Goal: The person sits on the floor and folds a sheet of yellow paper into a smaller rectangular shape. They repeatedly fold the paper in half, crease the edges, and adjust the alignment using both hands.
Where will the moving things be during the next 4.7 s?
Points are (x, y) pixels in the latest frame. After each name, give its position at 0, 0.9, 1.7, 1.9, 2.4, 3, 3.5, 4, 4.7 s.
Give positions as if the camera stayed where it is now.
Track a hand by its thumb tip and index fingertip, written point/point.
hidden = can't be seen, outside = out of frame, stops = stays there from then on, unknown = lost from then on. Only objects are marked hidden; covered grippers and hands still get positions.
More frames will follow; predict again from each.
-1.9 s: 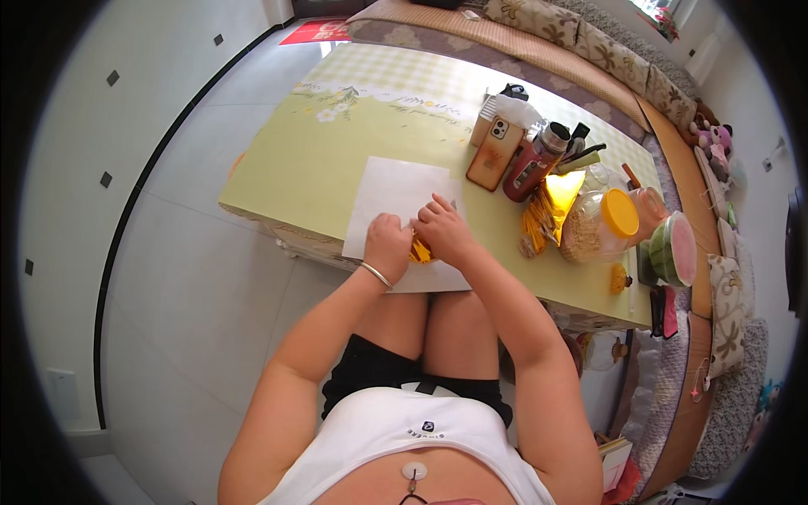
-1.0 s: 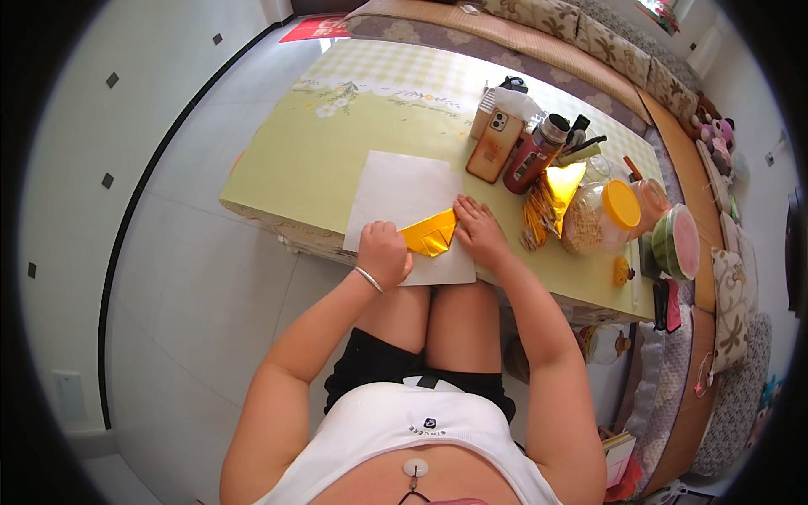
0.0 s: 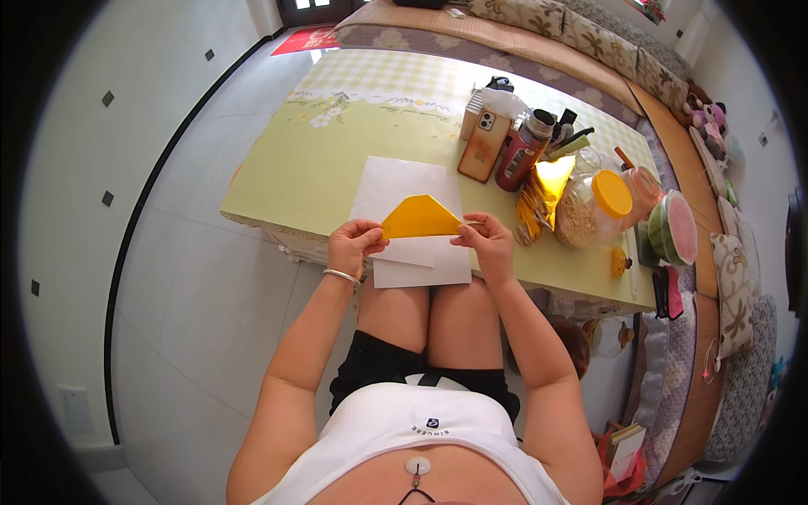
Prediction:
gold foil paper folded into an ingot shape: (420, 218) (547, 197) (545, 199) (546, 197) hidden hidden hidden hidden hidden
gold foil sheet with white back: (399, 186) (399, 186) (399, 186) (399, 186) (419, 191) (417, 226) (416, 216) stops
left hand: (376, 227)/(377, 224) (521, 196)/(520, 202) (542, 192)/(537, 198) (536, 187)/(517, 192) (392, 234)/(394, 192) (391, 274)/(399, 235) (384, 229)/(375, 220) (380, 231)/(369, 207) (412, 273)/(417, 232)
right hand: (463, 224)/(459, 219) (592, 254)/(595, 241) (555, 266)/(552, 258) (553, 268)/(549, 259) (472, 254)/(475, 232) (453, 258)/(443, 241) (451, 214)/(454, 217) (447, 211)/(458, 219) (416, 255)/(426, 218)

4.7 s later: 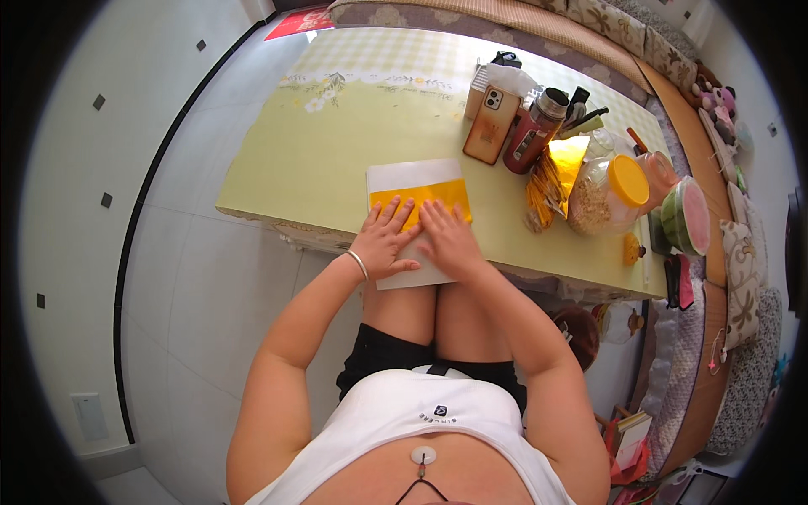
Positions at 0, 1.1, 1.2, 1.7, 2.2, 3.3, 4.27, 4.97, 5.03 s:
gold foil sheet with white back: (419, 205) (419, 217) (422, 221) (429, 222) (428, 223) stops
left hand: (417, 263)/(422, 218) (381, 209)/(379, 208) (383, 212)/(380, 215) (388, 223)/(383, 216) (384, 213)/(383, 214) (383, 226)/(371, 228) (402, 237)/(426, 227) (399, 241)/(421, 229) (392, 243)/(413, 229)
right hand: (421, 243)/(430, 203) (463, 196)/(462, 200) (464, 201)/(464, 206) (469, 208)/(470, 216) (466, 212)/(469, 221) (470, 222)/(476, 229) (464, 221)/(475, 224) (422, 257)/(430, 221) (429, 259)/(438, 222)

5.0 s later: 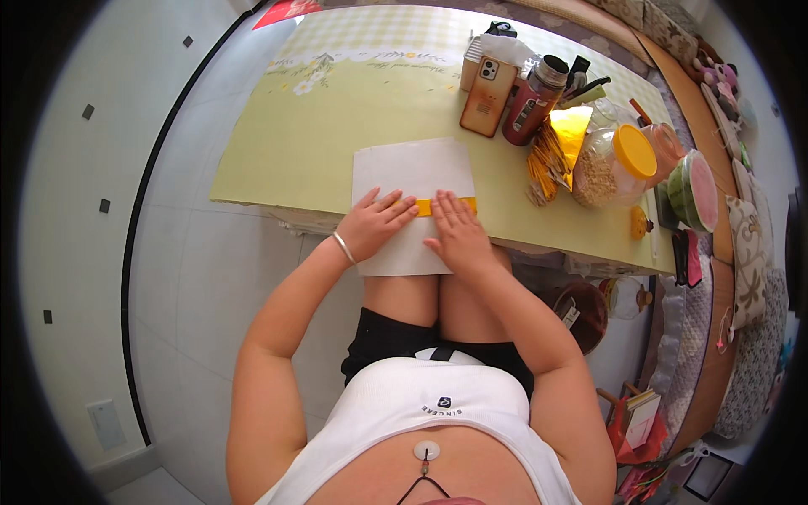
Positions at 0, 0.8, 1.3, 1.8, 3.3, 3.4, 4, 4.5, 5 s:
gold foil sheet with white back: (424, 207) (425, 208) (414, 227) (422, 194) (427, 184) (426, 184) (431, 178) (426, 179) (425, 181)
left hand: (390, 223)/(410, 207) (432, 218)/(425, 214) (398, 202)/(408, 203) (399, 236)/(397, 218) (397, 214)/(396, 198) (396, 210)/(395, 196) (402, 172)/(395, 162) (434, 220)/(429, 183) (436, 222)/(433, 187)
right hand: (428, 238)/(436, 199) (459, 217)/(457, 208) (472, 230)/(461, 221) (456, 218)/(455, 215) (449, 199)/(456, 188) (452, 194)/(458, 186) (462, 178)/(473, 186) (463, 178)/(470, 184) (465, 178)/(476, 168)

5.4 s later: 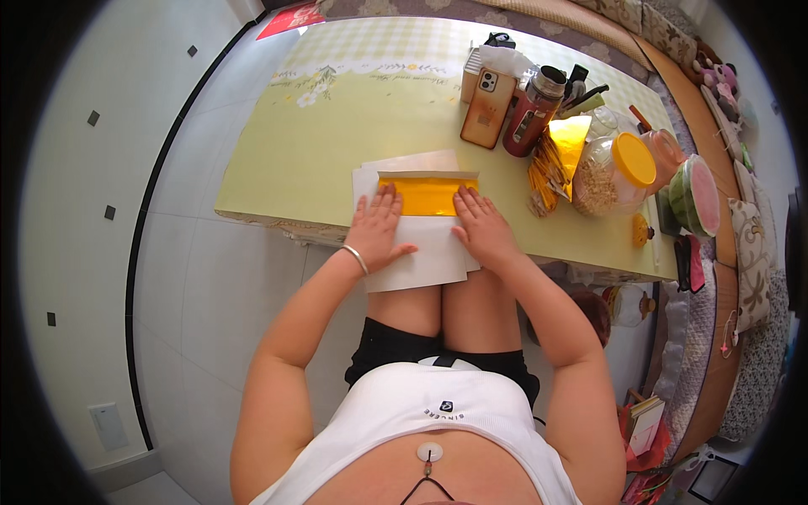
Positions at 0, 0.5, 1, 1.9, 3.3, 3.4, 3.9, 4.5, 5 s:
left hand: (415, 245)/(399, 194) (430, 213)/(427, 213) (438, 219)/(433, 214) (434, 204)/(427, 209) (396, 237)/(405, 217) (395, 236)/(404, 219) (394, 202)/(387, 200) (403, 196)/(390, 192) (408, 218)/(405, 214)
right hand: (453, 226)/(456, 194) (460, 215)/(459, 209) (452, 220)/(454, 215) (437, 241)/(445, 200) (442, 231)/(444, 221) (427, 238)/(432, 221) (423, 223)/(431, 221) (425, 219)/(428, 203) (429, 218)/(426, 194)

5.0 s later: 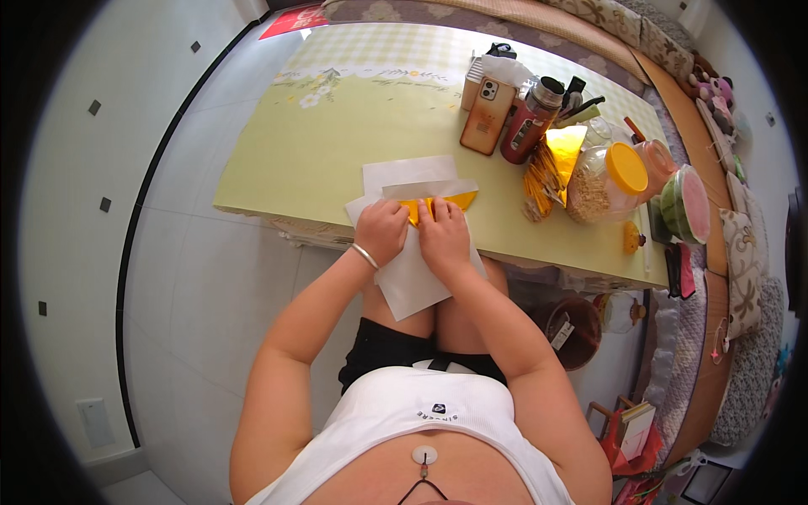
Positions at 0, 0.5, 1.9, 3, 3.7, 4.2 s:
gold foil sheet with white back: (423, 207) (431, 213) (433, 217) (427, 218) (427, 191) (444, 202)
left hand: (407, 221)/(404, 216) (410, 207)/(416, 180) (424, 244)/(410, 199) (396, 220)/(393, 213) (385, 192)/(385, 189) (404, 214)/(401, 214)
right hand: (427, 221)/(425, 198) (453, 193)/(442, 165) (461, 223)/(458, 195) (464, 224)/(460, 206) (470, 195)/(468, 196) (486, 206)/(484, 205)

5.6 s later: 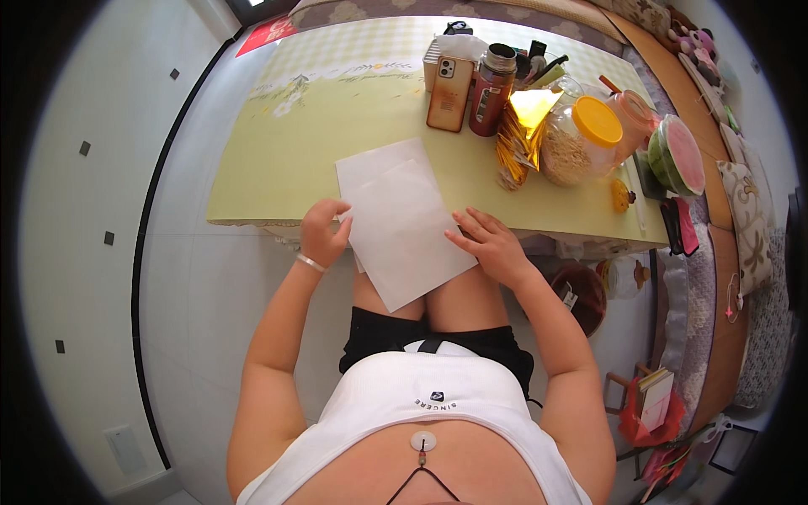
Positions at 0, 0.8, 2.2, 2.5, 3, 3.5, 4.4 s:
gold foil sheet with white back: (407, 237) (385, 215) (396, 197) stops
left hand: (348, 219)/(346, 209) (365, 240)/(358, 231) (359, 209)/(353, 217) (367, 199)/(364, 178) (408, 252)/(404, 204) (356, 203)/(341, 175) (356, 190)/(356, 186)
right hand: (475, 241)/(453, 232) (443, 203)/(443, 204) (442, 187)/(453, 194) (440, 188)/(453, 192) (409, 207)/(416, 176) (451, 202)/(458, 177) (438, 176)/(441, 175)

